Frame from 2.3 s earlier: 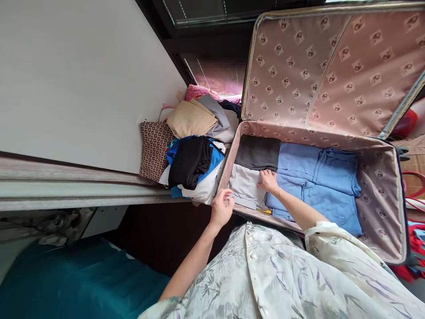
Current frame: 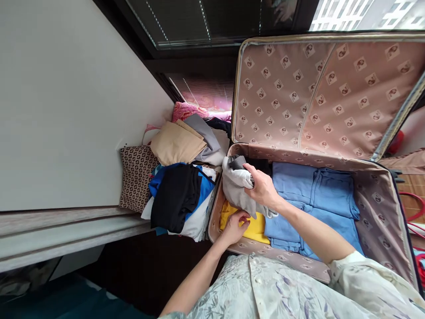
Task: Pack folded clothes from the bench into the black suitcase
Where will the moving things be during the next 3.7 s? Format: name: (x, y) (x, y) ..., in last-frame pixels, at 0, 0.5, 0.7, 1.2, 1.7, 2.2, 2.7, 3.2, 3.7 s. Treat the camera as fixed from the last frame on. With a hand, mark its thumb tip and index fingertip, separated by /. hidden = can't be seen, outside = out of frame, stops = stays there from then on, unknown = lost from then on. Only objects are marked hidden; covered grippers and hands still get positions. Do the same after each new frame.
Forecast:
light gray folded sweatpants: (239, 190) (103, 163) (109, 122) (116, 109) (185, 146) (191, 148) (190, 149) (196, 148) (196, 146)
dark gray folded garment: (238, 164) (174, 59) (184, 84) (193, 109) (198, 120) stops
navy shorts with blue piping: hidden hidden (152, 200) (189, 181) (227, 173) (228, 170) (230, 172) (259, 109) (274, 117)
left hand: (247, 223)/(251, 220) (238, 229)/(239, 225) (208, 208)/(219, 200) (128, 158)/(143, 148) (157, 182)/(153, 181) (194, 195)/(194, 190) (208, 159)/(206, 147) (196, 159)/(192, 148) (210, 163)/(208, 153)
right hand: (248, 189)/(239, 167) (182, 125)/(190, 101) (173, 81)/(174, 76) (160, 74)/(168, 81) (212, 148)/(217, 137) (239, 135)/(243, 134) (230, 160)/(234, 157) (275, 118)/(280, 112) (295, 209)/(294, 205)

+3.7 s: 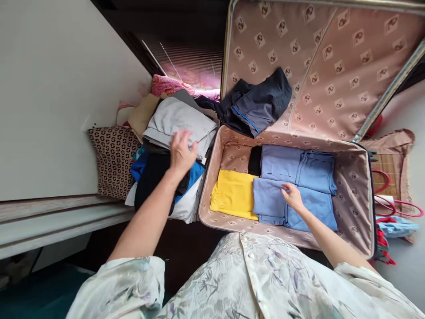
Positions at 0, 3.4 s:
small light blue folded garment: (270, 200) (283, 160)
left hand: (198, 144)/(195, 133) (284, 163)/(275, 154)
right hand: (282, 188)/(281, 185) (303, 211)/(299, 206)

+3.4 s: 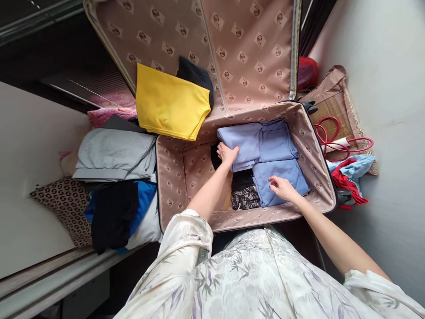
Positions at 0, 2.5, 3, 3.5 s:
small light blue folded garment: (240, 144) (273, 141) (280, 142) (214, 208)
light blue folded trousers: (274, 142) (275, 163) (277, 166) (261, 193)
left hand: (239, 148)/(227, 143) (271, 138)/(265, 138) (277, 148)/(272, 140) (210, 206)/(213, 193)
right hand: (271, 187)/(268, 183) (284, 143)/(289, 139) unknown

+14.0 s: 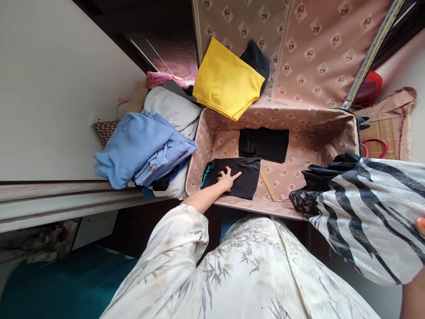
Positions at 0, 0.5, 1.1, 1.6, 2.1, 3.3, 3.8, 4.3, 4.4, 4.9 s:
yellow folded garment: (227, 82) (227, 82) (227, 82) (227, 82) (227, 82) (227, 82) (230, 98) (241, 127) (242, 136) (250, 153)
zebra print and lace clothes: (362, 213) (353, 219) (343, 226) (325, 202) (287, 142) (289, 148) (298, 146) stops
plain black folded garment: (264, 144) (264, 144) (268, 142) (265, 143) hidden (271, 131) stops
left hand: (235, 195)/(239, 175) (250, 143)/(238, 140) (264, 144)/(262, 141) (254, 142)/(247, 135) (248, 126)/(255, 130) (262, 131)/(260, 130) (234, 119)/(232, 116) (256, 156)/(252, 154) (253, 157)/(248, 155) (230, 150)/(229, 143)

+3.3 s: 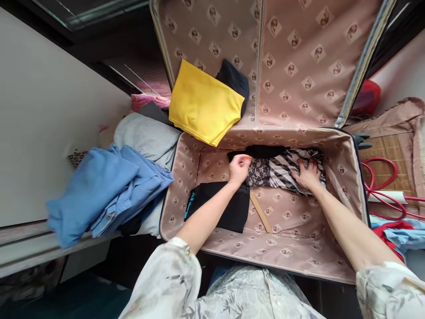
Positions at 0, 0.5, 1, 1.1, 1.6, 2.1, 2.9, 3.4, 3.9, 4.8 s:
yellow folded garment: (205, 105) (209, 121) (224, 152) (227, 161) (238, 177) (238, 180) (304, 189) (297, 173) (296, 206) (303, 199)
left hand: (246, 156)/(245, 153) (213, 146)/(209, 144) (239, 189)/(235, 185) (237, 188)/(234, 183) (215, 175)/(215, 167) (219, 168)/(216, 166) (274, 199)/(279, 184) (258, 180)/(269, 176) (267, 231)/(272, 235) (292, 191)/(289, 176)
right hand: (293, 171)/(298, 161) (266, 188)/(267, 178) (235, 151)/(240, 150) (234, 154)/(238, 152) (251, 180)/(250, 177) (232, 180)/(236, 179) (328, 206)/(311, 194) (345, 199)/(343, 191) (321, 241)/(315, 236) (326, 241)/(316, 237)

